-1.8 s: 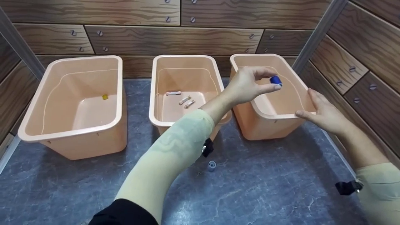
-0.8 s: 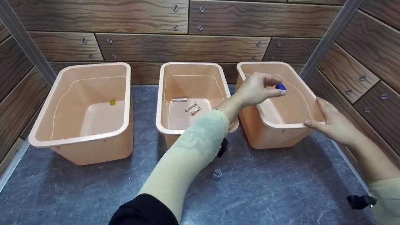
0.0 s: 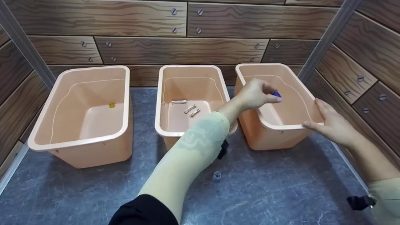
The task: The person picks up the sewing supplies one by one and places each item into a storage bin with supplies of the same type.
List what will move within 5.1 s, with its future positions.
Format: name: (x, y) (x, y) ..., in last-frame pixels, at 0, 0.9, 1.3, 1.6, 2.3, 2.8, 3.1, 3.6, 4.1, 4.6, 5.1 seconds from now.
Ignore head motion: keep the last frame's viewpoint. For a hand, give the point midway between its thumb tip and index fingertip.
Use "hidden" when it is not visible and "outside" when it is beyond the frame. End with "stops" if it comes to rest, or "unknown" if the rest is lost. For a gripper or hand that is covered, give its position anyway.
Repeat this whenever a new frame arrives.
left hand: (283, 100) (284, 98) (295, 102) (298, 102) (288, 120) (274, 138) (272, 149) (256, 161) (238, 167) (230, 172) (227, 175)

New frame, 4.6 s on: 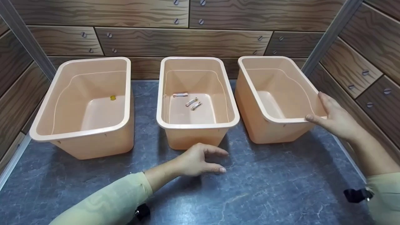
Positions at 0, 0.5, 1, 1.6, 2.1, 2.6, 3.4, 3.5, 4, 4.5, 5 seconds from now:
left hand: (232, 164) (228, 168) stops

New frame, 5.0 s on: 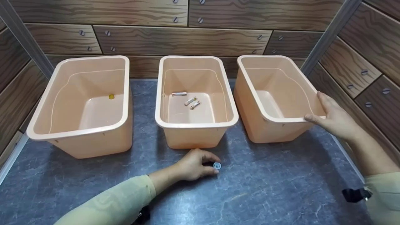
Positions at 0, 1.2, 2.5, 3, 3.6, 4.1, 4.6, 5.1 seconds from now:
pale blue-grey thread spool: (217, 166) (228, 164) (248, 150) (250, 142) (252, 132) (259, 124) (268, 117) (275, 103)
left hand: (225, 169) (235, 167) (256, 154) (258, 147) (260, 137) (267, 129) (276, 122) (282, 108)

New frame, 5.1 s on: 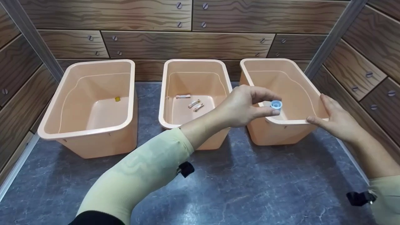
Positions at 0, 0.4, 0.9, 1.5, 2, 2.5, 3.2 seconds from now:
pale blue-grey thread spool: (276, 105) (283, 92) (285, 83) (282, 84) (282, 93) (280, 94) hidden
left hand: (284, 110) (290, 97) (292, 88) (289, 89) (288, 97) (286, 98) (288, 95)

